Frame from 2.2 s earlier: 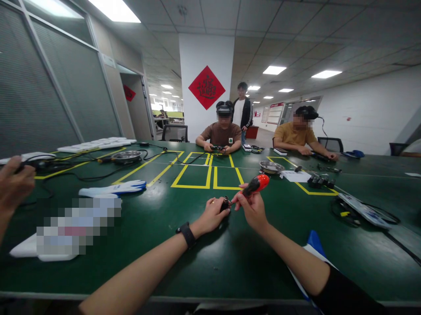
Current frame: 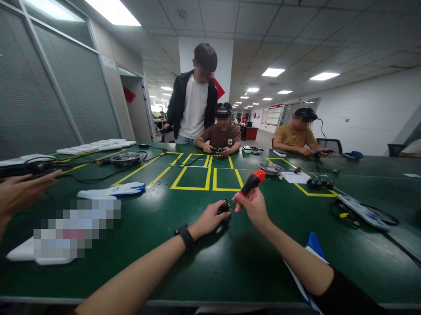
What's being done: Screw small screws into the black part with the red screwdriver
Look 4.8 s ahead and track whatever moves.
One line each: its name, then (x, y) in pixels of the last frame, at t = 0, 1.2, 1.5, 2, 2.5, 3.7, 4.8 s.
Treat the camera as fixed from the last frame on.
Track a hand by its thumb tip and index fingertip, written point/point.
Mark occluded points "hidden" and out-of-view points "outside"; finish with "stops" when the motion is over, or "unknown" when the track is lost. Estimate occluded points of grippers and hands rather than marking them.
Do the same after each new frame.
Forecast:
red and black screwdriver: (249, 185) (250, 186) (248, 187) (272, 187) (257, 192) (246, 195) (237, 213)
left hand: (230, 214)/(231, 211) (229, 213)/(231, 208) (230, 213)/(232, 209) (230, 218)/(228, 204) (205, 193)/(205, 196) (211, 205)/(211, 205) (212, 194)/(212, 197)
right hand: (236, 194)/(243, 188) (238, 195)/(239, 185) (237, 196)/(239, 186) (269, 183)/(265, 187) (257, 186)/(251, 189) (247, 191)/(244, 196) (241, 210)/(233, 208)

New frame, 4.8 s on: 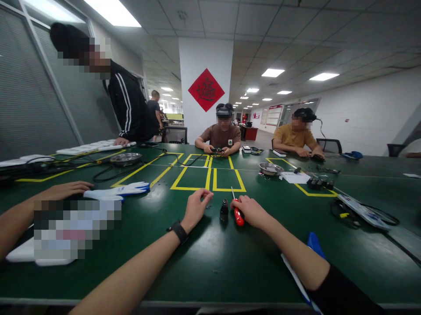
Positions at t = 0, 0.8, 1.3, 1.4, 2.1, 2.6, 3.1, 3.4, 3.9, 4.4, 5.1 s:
red and black screwdriver: (237, 213) (233, 216) (233, 216) (233, 216) (233, 216) (233, 216) (233, 216) (233, 216) (234, 215) (237, 216) (258, 187)
small screw: hidden (224, 206) (232, 197) (232, 197) (227, 203) hidden hidden hidden hidden hidden hidden
left hand: (212, 194)/(212, 197) (222, 207)/(223, 212) (219, 199)/(219, 200) (222, 201)/(220, 203) (227, 214)/(226, 199) (227, 215)/(227, 205) (227, 215)/(226, 206) (227, 215)/(227, 206) (228, 210)/(227, 207) (227, 211)/(227, 209) (229, 216)/(229, 206)
right hand: (241, 210)/(233, 208) (228, 211)/(226, 209) (236, 197)/(236, 198) (236, 197)/(236, 198) (230, 206)/(232, 207) (229, 211)/(229, 212) (228, 212)/(230, 213) (227, 211)/(229, 212) (240, 210)/(229, 209) (242, 211)/(233, 211) (248, 192)/(245, 191)

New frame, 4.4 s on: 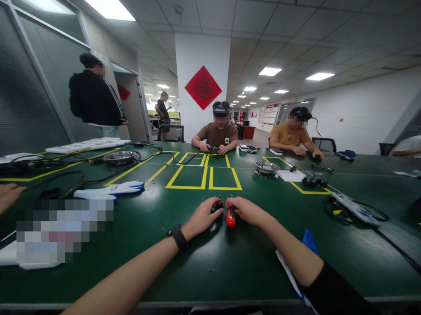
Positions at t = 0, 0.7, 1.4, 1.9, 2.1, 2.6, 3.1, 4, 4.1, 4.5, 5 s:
red and black screwdriver: (231, 214) (252, 185) (246, 187) (235, 181) (239, 185) (238, 180) (237, 179) (243, 191) (243, 191) (247, 187) (241, 187)
right hand: (238, 209)/(228, 209) (243, 190)/(240, 189) (237, 194)/(234, 192) (233, 191)/(230, 183) (229, 195)/(233, 191) (234, 191)/(233, 186) (237, 189)/(232, 183) (228, 198)/(232, 194) (229, 196)/(233, 192) (234, 191)/(233, 187) (232, 196)/(231, 191)

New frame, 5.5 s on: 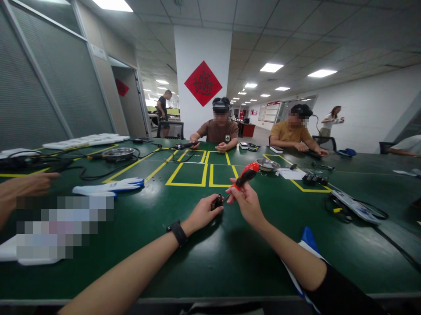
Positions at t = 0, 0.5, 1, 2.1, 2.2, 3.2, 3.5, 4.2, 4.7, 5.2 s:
red and black screwdriver: (243, 179) (245, 181) (245, 181) (244, 180) (243, 178) (248, 186) (242, 179) (243, 185) (241, 181) (247, 181)
right hand: (234, 189)/(232, 181) (235, 190)/(235, 184) (231, 192)/(236, 183) (232, 191)/(237, 183) (235, 189)/(235, 180) (230, 195)/(237, 189) (237, 189)/(234, 182) (232, 194)/(236, 191) (233, 191)/(234, 186) (238, 189)/(237, 182)

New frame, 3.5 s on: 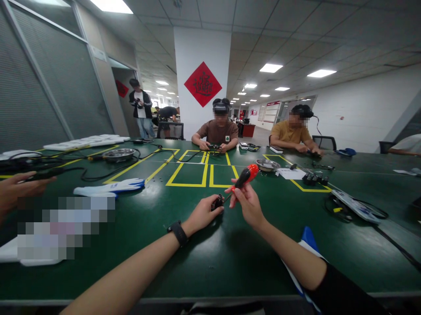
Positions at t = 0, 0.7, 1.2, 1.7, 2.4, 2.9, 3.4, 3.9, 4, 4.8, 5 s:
red and black screwdriver: (242, 179) (243, 185) (240, 181) (247, 181) (244, 180) (264, 181) (251, 188) (244, 192) (243, 192) (235, 195) (238, 193)
left hand: (223, 209)/(224, 205) (223, 209)/(222, 206) (223, 208)/(224, 204) (223, 209)/(225, 203) (223, 209)/(225, 203) (224, 212)/(221, 193) (219, 209)/(224, 192) (205, 197)/(206, 196) (205, 199)/(205, 197) (208, 204)/(205, 198) (207, 204)/(205, 199)
right hand: (237, 190)/(234, 183) (232, 195)/(236, 191) (233, 191)/(234, 187) (238, 189)/(237, 183) (237, 188)/(235, 184) (258, 179)/(255, 179) (247, 182)/(247, 183) (238, 188)/(238, 189) (236, 190)/(237, 190) (231, 193)/(231, 193) (234, 190)/(234, 191)

